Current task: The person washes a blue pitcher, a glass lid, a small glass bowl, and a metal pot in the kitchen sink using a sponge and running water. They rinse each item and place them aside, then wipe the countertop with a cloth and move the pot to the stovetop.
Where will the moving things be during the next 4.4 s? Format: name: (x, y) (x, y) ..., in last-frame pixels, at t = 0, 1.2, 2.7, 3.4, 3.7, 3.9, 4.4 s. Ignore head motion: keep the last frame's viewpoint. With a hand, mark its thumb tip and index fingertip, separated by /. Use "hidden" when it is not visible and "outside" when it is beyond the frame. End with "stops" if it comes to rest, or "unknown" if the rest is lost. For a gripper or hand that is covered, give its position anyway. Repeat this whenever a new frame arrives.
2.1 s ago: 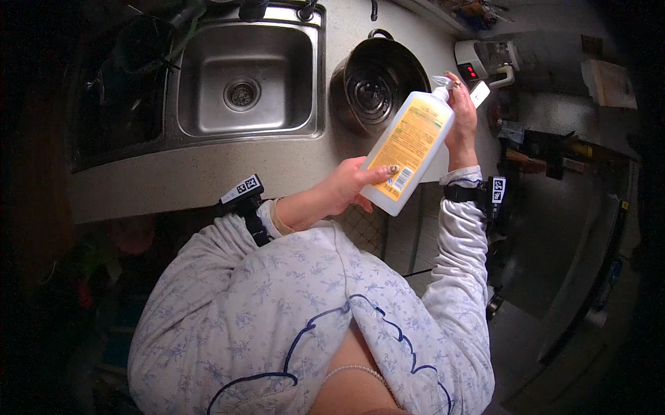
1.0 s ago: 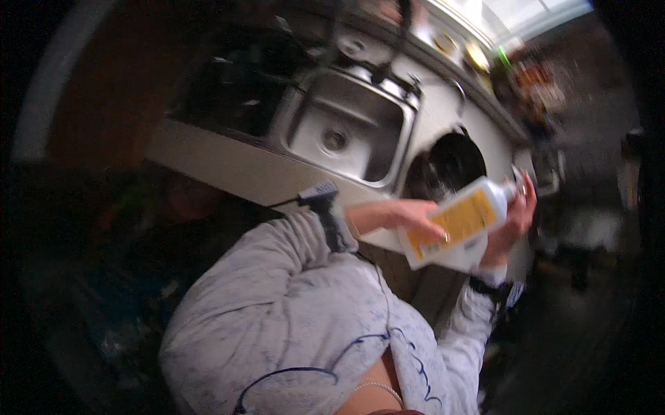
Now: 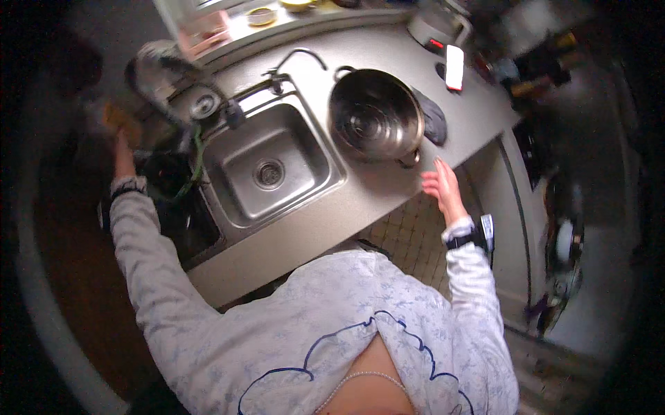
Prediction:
metal pot with two handles: (375, 115) (488, 140) (554, 142) stops
left hand: (132, 122)/(121, 115) (347, 179)/(338, 161) (472, 107)/(467, 102) (488, 120)/(488, 116) (501, 129)/(502, 127) (505, 134)/(506, 133) (496, 132)/(497, 130)
right hand: (438, 162)/(434, 160) (503, 160)/(498, 165) (555, 159)/(553, 160) (561, 158)/(559, 162) (524, 153)/(520, 160) (520, 156)/(520, 161) (525, 159)/(528, 163)

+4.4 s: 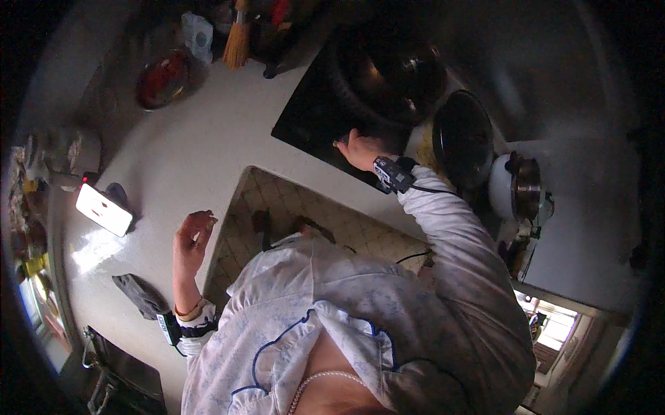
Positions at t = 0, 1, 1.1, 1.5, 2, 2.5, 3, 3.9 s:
black stove knob: (344, 140) (345, 141) (345, 140) (351, 139) (351, 139) (319, 106) (294, 101) (319, 120)
left hand: (209, 228)/(209, 220) (225, 240)/(229, 228) (230, 243)/(234, 230) (260, 254)/(264, 243) (332, 277)/(333, 273) (316, 114)/(316, 98) (289, 107)/(299, 98) (325, 133)/(323, 111)
right hand: (339, 144)/(356, 133) (339, 142)/(362, 131) (340, 141)/(361, 131) (338, 148)/(358, 137) (381, 280)/(382, 282) (376, 339)/(374, 343) (384, 335)/(382, 338) (402, 299)/(401, 301)

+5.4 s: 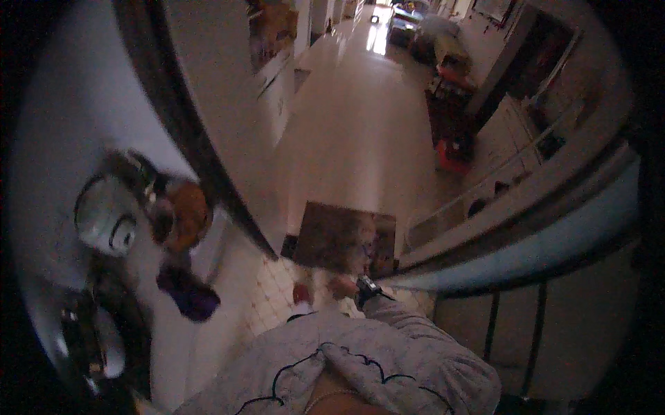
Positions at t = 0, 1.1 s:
left hand: (275, 300)/(273, 297) (297, 130)/(298, 133)
right hand: (331, 287)/(333, 290) (409, 123)/(409, 127)

